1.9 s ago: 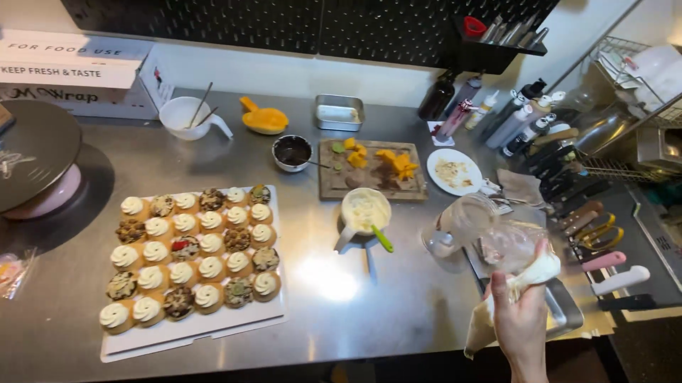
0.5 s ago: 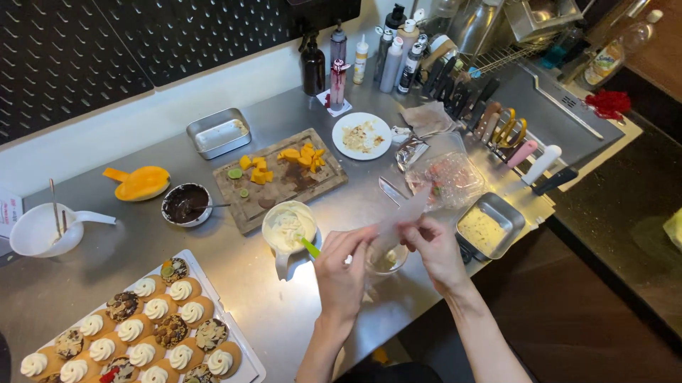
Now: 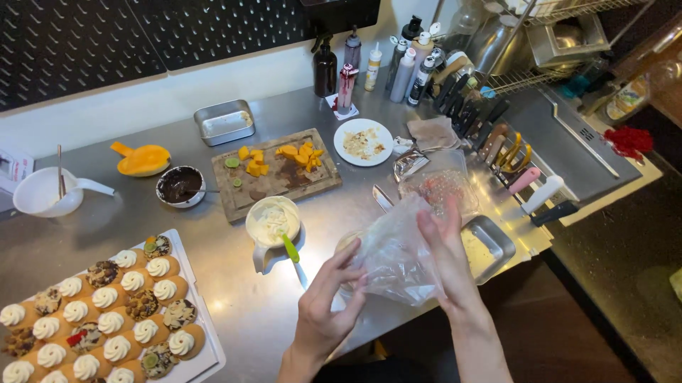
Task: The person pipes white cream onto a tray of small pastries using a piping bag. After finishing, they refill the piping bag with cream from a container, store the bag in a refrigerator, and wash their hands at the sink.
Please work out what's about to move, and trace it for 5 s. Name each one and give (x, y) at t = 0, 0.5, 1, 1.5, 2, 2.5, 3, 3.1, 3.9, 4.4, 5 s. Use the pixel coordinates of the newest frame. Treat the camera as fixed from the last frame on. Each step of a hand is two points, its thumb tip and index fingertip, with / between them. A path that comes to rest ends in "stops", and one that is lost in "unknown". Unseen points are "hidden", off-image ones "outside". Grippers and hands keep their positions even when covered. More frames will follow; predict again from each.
clear plastic piping bag: (396, 253) (386, 252) (402, 264) (394, 274) (374, 280) stops
white plastic cream jug: (273, 224) (273, 224) (273, 224) (273, 224) (273, 224) (279, 231) (242, 239) (244, 234) (246, 289) (239, 219) (290, 176)
green spatula: (288, 245) (288, 245) (288, 245) (288, 245) (288, 245) (295, 242) (284, 204) (292, 263) (224, 277) (274, 219) (349, 178)
left hand: (361, 278)/(359, 271) (318, 246)/(300, 241) (339, 236)/(320, 224) (319, 304)/(328, 298) (308, 288)/(321, 288) (295, 257)/(284, 254) (263, 289)/(236, 307) (256, 290)/(247, 300) (241, 331)/(215, 335) (185, 297)/(196, 294) (249, 258)/(257, 260)
right hand: (433, 216)/(446, 196) (403, 234)/(402, 248) (405, 244)/(407, 259) (421, 239)/(397, 246) (416, 261)/(414, 273) (301, 252)/(321, 251) (341, 202)/(320, 195) (324, 265)/(354, 268) (265, 248)/(219, 251) (313, 182)/(275, 185) (387, 183)/(371, 165)

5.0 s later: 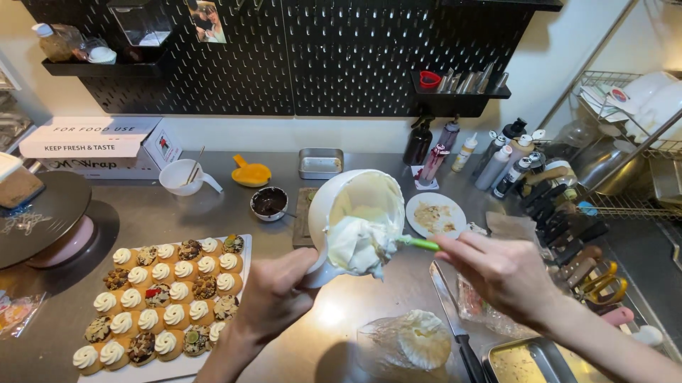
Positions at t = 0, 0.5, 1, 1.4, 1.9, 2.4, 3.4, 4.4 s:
clear plastic piping bag: (408, 344) (408, 344) (408, 344) (408, 344) (408, 344) (408, 344) (399, 336) (596, 211)
white plastic cream jug: (357, 221) (390, 266) (329, 284) (335, 297) (333, 291) (312, 276) (305, 268) (305, 268)
green spatula: (407, 242) (446, 322) (448, 360) (524, 357) (356, 340) (343, 271) (336, 268) (336, 268)
left hand: (299, 278)/(305, 281) (381, 319)/(351, 329) (333, 325)/(306, 357) (312, 351)/(308, 364) (298, 352)/(300, 363) (310, 322)/(283, 337) (342, 302)/(377, 309) (483, 147)/(503, 156)
right hand: (442, 258)/(431, 237) (469, 338)/(449, 332) outside/(470, 369) outside/(541, 377) (382, 354)/(406, 371) (378, 279)/(369, 264) (445, 350)/(422, 336) outside

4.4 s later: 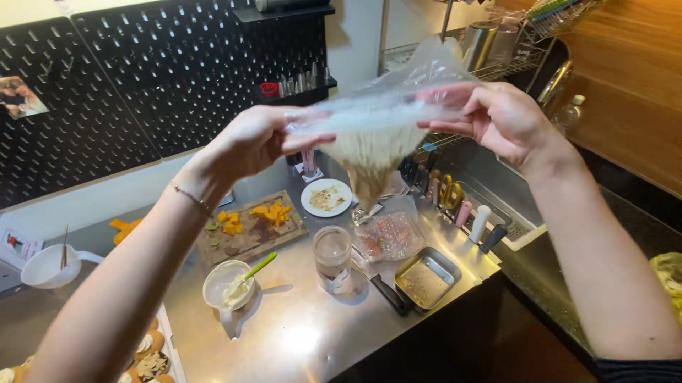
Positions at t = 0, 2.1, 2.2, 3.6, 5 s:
clear plastic piping bag: (375, 133) hidden outside hidden hidden
refrigerator door: hidden (347, 363) (396, 381) (422, 359) hidden
right hand: (464, 108)/(432, 94) outside outside (402, 380)/(426, 370) (592, 252)/(569, 230)

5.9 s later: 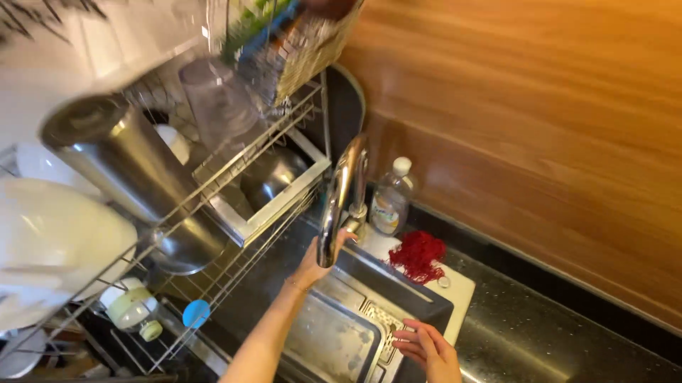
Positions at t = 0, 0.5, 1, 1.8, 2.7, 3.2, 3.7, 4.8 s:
left hand: (345, 232)/(356, 243) (273, 277)/(281, 272) (311, 317)/(323, 314) (324, 321)/(326, 317) (320, 317)/(320, 317) (322, 320)/(306, 320) unknown
right hand: (421, 328)/(405, 324) (409, 342)/(394, 335) (343, 338)/(337, 324) (310, 332)/(309, 328) (358, 239)/(344, 243) (374, 329)/(384, 318) outside outside

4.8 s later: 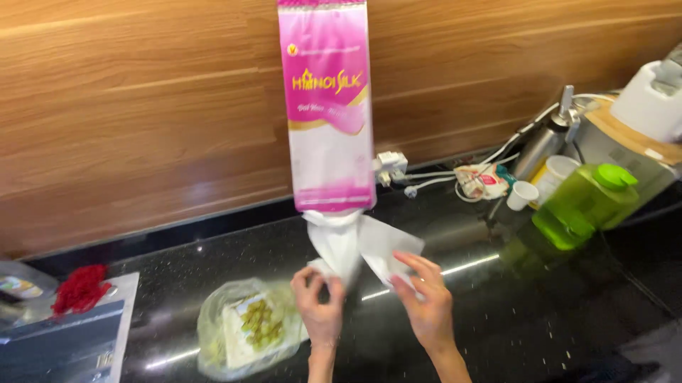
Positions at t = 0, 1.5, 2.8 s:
white paper towels: (360, 250) outside outside
left hand: (329, 278)/(329, 290) outside outside
right hand: (395, 279)/(392, 278) (629, 328)/(599, 319) outside

